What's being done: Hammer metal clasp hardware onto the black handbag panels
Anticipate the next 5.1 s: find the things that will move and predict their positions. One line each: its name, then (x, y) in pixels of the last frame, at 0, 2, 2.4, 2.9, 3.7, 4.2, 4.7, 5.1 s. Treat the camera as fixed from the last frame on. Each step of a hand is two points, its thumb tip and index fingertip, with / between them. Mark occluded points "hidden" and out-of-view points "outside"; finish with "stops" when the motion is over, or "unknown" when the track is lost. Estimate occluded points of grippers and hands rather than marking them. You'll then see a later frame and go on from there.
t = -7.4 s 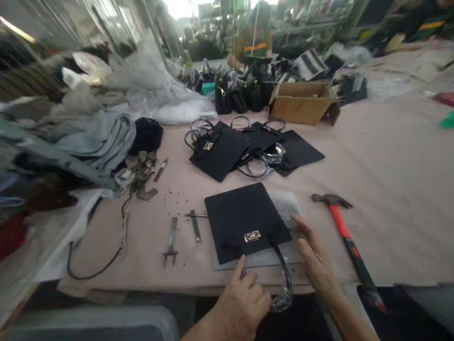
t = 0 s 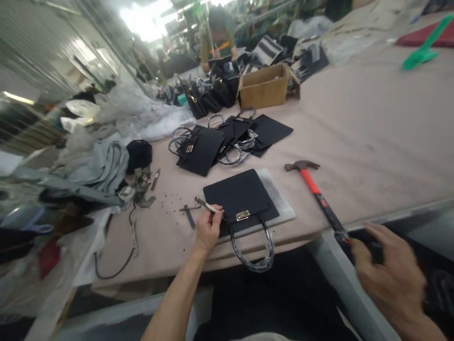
black handbag panel with clasp and handle: (240, 201) (232, 199) (229, 203) (230, 203) (233, 202) (236, 204) stops
wide two-prong metal punch: (208, 207) (207, 208) (198, 217) (199, 219) (198, 217) (197, 212) (192, 222) (191, 224)
left hand: (220, 210)/(221, 208) (213, 215)/(213, 211) (208, 217)/(210, 215) (211, 222)/(213, 220) (209, 218)/(213, 217) (210, 216)/(213, 215) (209, 226)/(212, 224) (208, 227)/(212, 225)
right hand: (332, 233)/(335, 215) (246, 215)/(244, 208) (263, 233)/(265, 219) (267, 228)/(260, 231) (224, 225)/(224, 235) (225, 228)/(221, 238) (227, 239)/(219, 233) (228, 241)/(221, 237)

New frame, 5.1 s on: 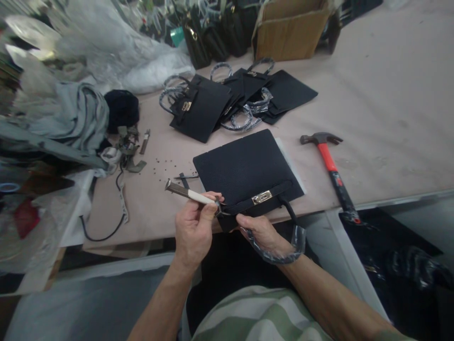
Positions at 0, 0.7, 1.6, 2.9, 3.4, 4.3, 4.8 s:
black handbag panel with clasp and handle: (247, 176) (240, 184) (236, 182) (239, 186) (241, 187) (243, 167) (243, 171)
wide two-prong metal punch: (193, 195) (192, 193) (192, 194) (196, 195) (203, 201) (213, 184) (219, 190)
left hand: (214, 200)/(217, 197) (209, 197)/(212, 196) (208, 201)/(212, 200) (211, 205)/(215, 203) (214, 208)/(218, 204) (219, 189)/(223, 186) (224, 193)/(226, 190)
right hand: (236, 216)/(226, 210) (231, 213)/(228, 194) (226, 212)/(222, 201) (229, 226)/(231, 230) (227, 225)/(231, 231) (232, 203)/(231, 213) (298, 208)/(300, 217)

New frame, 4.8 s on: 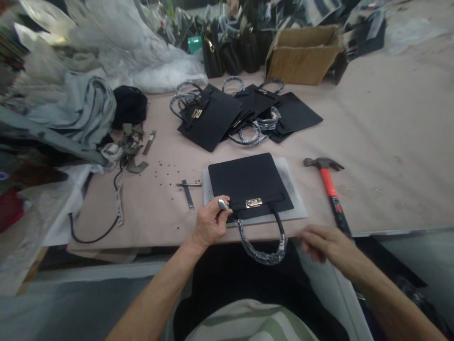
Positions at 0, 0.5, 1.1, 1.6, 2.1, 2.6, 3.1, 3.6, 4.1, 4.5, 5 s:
black handbag panel with clasp and handle: (249, 186) (249, 186) (249, 186) (249, 186) (249, 186) (249, 185) (256, 187) (242, 197) (238, 198) (231, 194) (232, 191)
red and black claw hammer: (331, 191) (340, 190) (304, 178) (388, 174) (323, 188) (320, 200) stops
wide two-prong metal punch: (223, 205) (225, 199) (225, 199) (226, 199) (223, 204) (218, 210) (208, 190) (241, 189) (237, 193) (234, 191) (236, 186)
left hand: (227, 209)/(230, 206) (227, 208)/(231, 205) (227, 208)/(231, 206) (227, 209)/(230, 209) (227, 210)/(230, 204) (227, 212)/(231, 209) (227, 195)/(227, 192) (255, 196)/(255, 194) (250, 202)/(251, 199) (248, 199)/(248, 197) (250, 194)/(250, 192)
right hand: (298, 231)/(299, 240) (332, 186)/(340, 199) (306, 212)/(317, 222) (303, 221)/(313, 230) (323, 195)/(324, 206) (279, 200)/(281, 197) (277, 206)/(277, 208) (267, 218)/(263, 218) (264, 221)/(257, 217) (259, 221)/(253, 216) (261, 219)/(257, 221)

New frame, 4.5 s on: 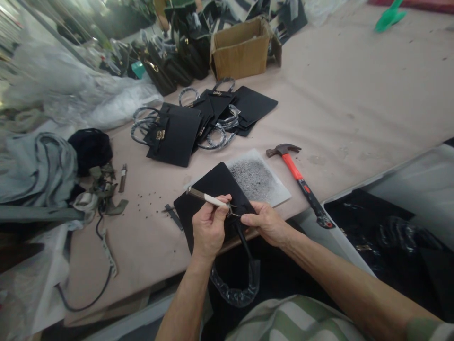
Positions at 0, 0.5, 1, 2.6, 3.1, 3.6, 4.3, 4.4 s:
red and black claw hammer: (298, 177) (298, 177) (298, 177) (354, 147) (384, 180) (308, 167) (307, 173) (307, 173)
wide two-prong metal punch: (211, 199) (213, 191) (221, 188) (238, 201) (239, 199) (239, 201) (158, 195) (138, 219)
left hand: (226, 203)/(227, 199) (226, 197)/(228, 195) (232, 198)/(235, 194) (241, 205)/(243, 206) (242, 205)/(243, 206) (242, 205)/(244, 204) (171, 197)/(177, 202) (152, 223)/(153, 232)
right hand: (242, 220)/(238, 216) (244, 217)/(244, 219) (244, 212)/(244, 215) (344, 188)/(357, 208) (349, 201)/(366, 224) (309, 168)/(312, 178) (247, 213)/(239, 195) (247, 212)/(239, 196)

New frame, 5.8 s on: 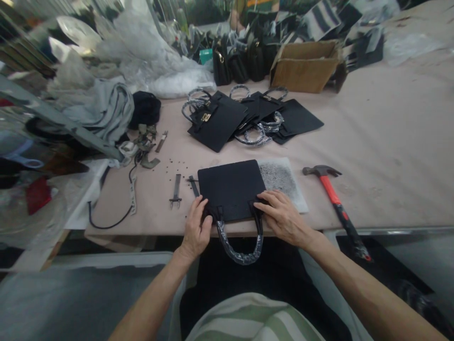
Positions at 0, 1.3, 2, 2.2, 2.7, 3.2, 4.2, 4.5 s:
black handbag panel with clasp and handle: (232, 191) (243, 184) stops
wide two-prong metal punch: (176, 190) (172, 176) (193, 172) stops
narrow dark metal punch: (194, 187) (194, 187) (187, 193) (186, 193) (213, 189) (228, 198) (226, 192) (225, 194)
thin metal awl: (192, 181) (192, 181) (192, 181) (199, 181) (200, 190) stops
left hand: (208, 217)/(211, 202) (181, 192)/(183, 195) (194, 192)/(190, 195) (189, 197)/(186, 196) (224, 192)/(219, 190) (234, 200)/(234, 197) (233, 197)/(230, 195) (232, 195)/(225, 194)
right hand: (267, 214)/(254, 206) (272, 208)/(262, 195) (275, 213)/(261, 197) (277, 214)/(261, 197) (278, 215)/(261, 197) (277, 215)/(261, 197) (269, 224)/(262, 221) (263, 221)/(255, 219)

